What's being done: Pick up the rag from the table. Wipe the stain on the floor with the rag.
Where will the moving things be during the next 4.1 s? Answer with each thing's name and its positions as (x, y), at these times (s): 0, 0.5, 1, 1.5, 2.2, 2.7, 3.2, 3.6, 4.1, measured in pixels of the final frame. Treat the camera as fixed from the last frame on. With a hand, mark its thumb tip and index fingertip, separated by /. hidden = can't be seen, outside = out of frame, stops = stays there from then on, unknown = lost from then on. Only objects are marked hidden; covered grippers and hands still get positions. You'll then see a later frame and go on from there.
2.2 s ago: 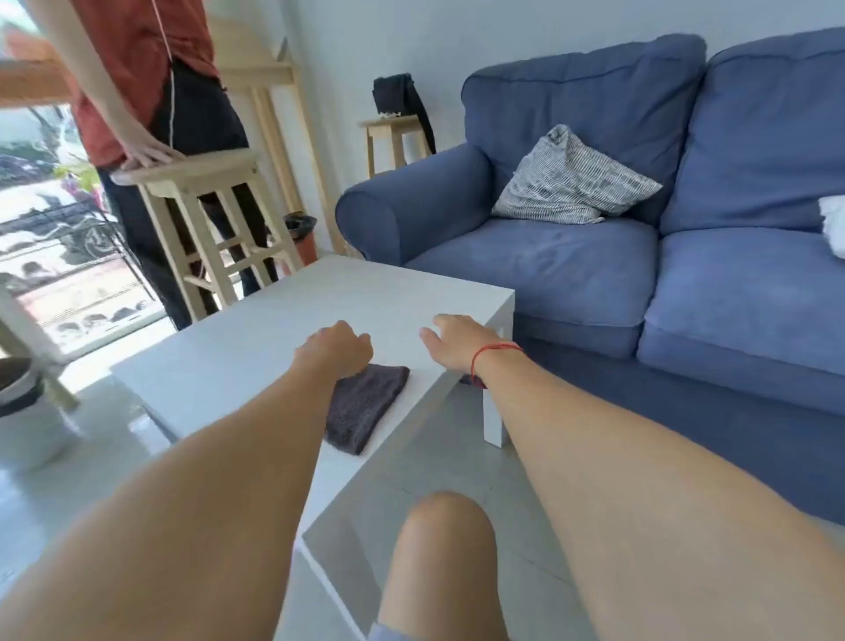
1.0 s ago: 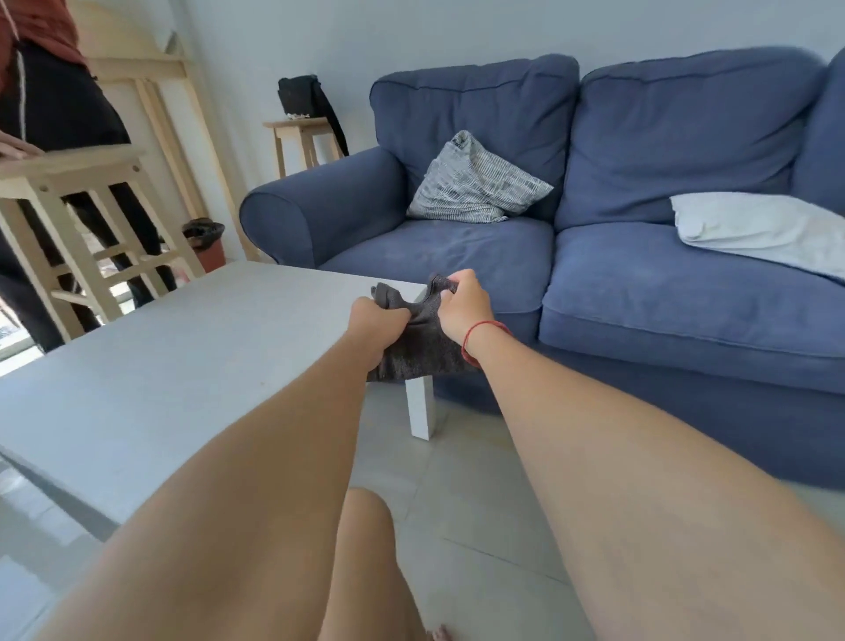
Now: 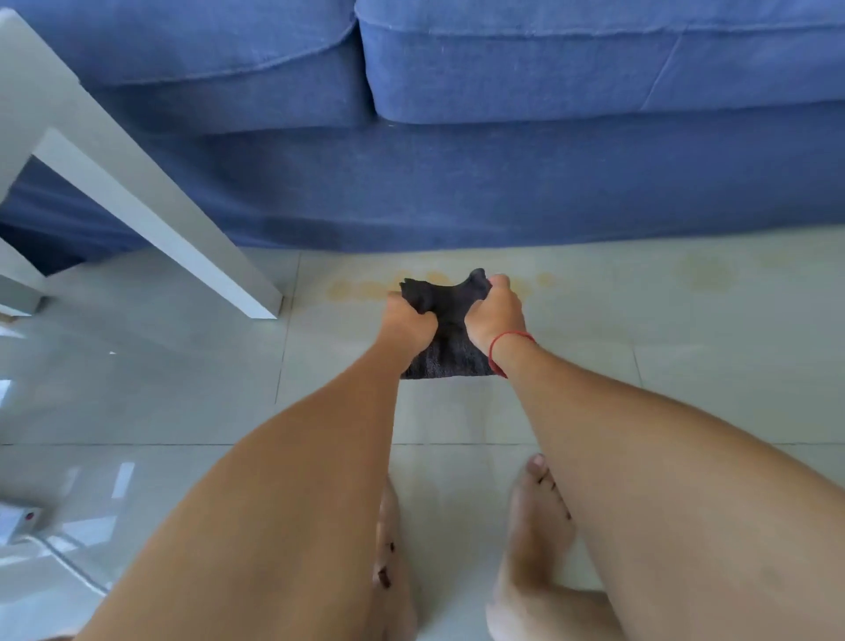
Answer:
dark gray rag: (449, 328) (458, 342) (469, 345) (464, 318) (471, 331) (450, 345) (396, 329) (442, 332) (369, 324)
left hand: (426, 317)/(417, 308) (382, 326)/(345, 308) (389, 328)/(352, 317) (389, 329)/(353, 318) (333, 344)/(311, 326) (333, 343)/(312, 325) (332, 344)/(312, 325) (314, 342)/(287, 326) (313, 343)/(288, 325)
right hand: (481, 304)/(487, 286) (425, 357)/(453, 317) (447, 345)/(456, 323) (439, 312)/(450, 289) (442, 325)/(453, 301) (431, 354)/(432, 332) (369, 333)/(377, 312) (422, 338)/(424, 315) (342, 327)/(352, 306)

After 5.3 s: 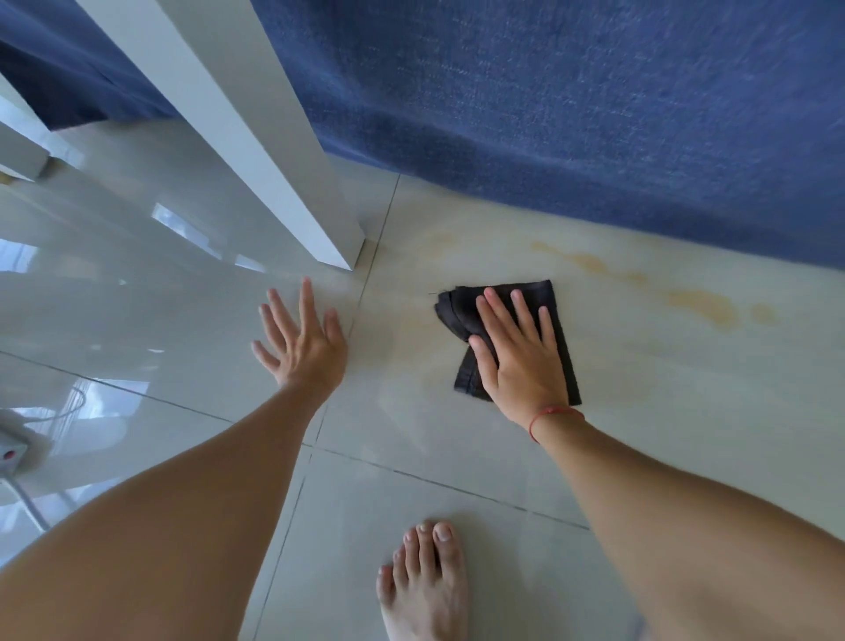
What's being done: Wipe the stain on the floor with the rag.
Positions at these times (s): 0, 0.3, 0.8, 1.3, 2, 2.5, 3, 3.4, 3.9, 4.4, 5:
dark gray rag: (511, 341) (503, 284) (430, 333) (457, 297) (519, 316) (435, 341) (516, 310) (430, 353) (536, 317) (490, 363) (531, 276)
left hand: (330, 312)/(309, 278) (323, 318)/(299, 286) (319, 318)/(296, 286) (321, 318)/(299, 285) (323, 317)/(300, 286) (321, 316)/(297, 285) (334, 320)/(312, 289) (334, 318)/(309, 287) (350, 317)/(326, 286) (352, 314)/(331, 286) (404, 311)/(385, 274)
right hand: (477, 339)/(482, 302) (470, 261)/(495, 234) (395, 347)/(393, 313) (415, 281)/(435, 252) (486, 297)/(502, 264) (401, 350)/(403, 316) (478, 292)/(499, 259) (394, 365)/(397, 328) (498, 297)/(518, 267) (460, 374)/(458, 336) (494, 260)/(513, 230)

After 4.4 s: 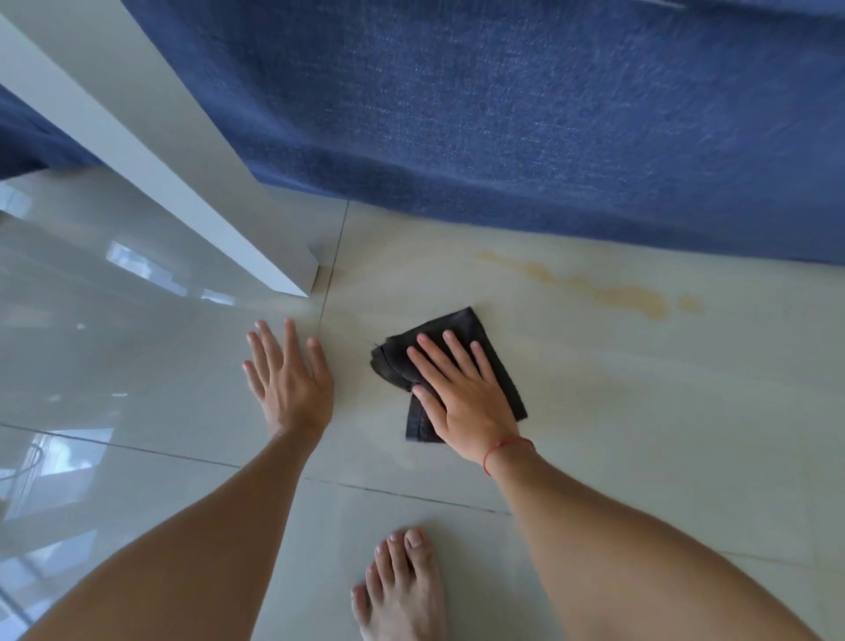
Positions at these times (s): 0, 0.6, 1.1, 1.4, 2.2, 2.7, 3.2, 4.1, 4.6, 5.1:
dark gray rag: (450, 374) (481, 287) (536, 326) (458, 285) (612, 324) (561, 334) (685, 323) (686, 329) (610, 299) (683, 360)
left hand: (311, 340)/(290, 314) (363, 332)/(343, 298) (358, 315)/(318, 291) (359, 316)/(320, 291) (475, 304)/(456, 269) (481, 287)/(463, 258) (522, 298)/(504, 262) (520, 298)/(505, 262) (520, 298)/(505, 262) (463, 312)/(441, 278)
right hand: (422, 387)/(417, 351) (445, 276)/(461, 245) (505, 329)/(502, 296) (422, 280)/(430, 247) (586, 306)/(597, 275) (535, 338)/(527, 309) (656, 303)/(673, 275) (661, 310)/(675, 281) (580, 283)/(593, 253) (658, 347)/(658, 317)

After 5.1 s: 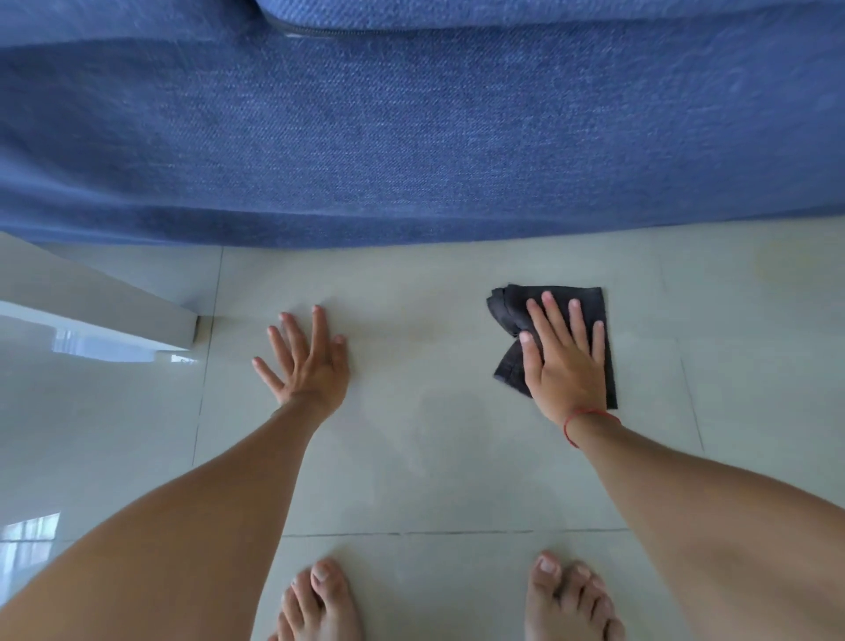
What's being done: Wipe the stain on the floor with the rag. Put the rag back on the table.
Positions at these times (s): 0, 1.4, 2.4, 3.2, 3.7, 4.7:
dark gray rag: (556, 344) (424, 312) (401, 313) (377, 361) (378, 377) hidden
left hand: (337, 336)/(315, 305) (279, 358)/(250, 332) (256, 369)/(230, 342) (357, 348)/(323, 357) (355, 368)/(324, 360) unknown
right hand: (527, 336)/(532, 305) (388, 300)/(401, 269) (365, 303)/(380, 273) (389, 333)/(429, 339) (395, 347)/(433, 347) unknown

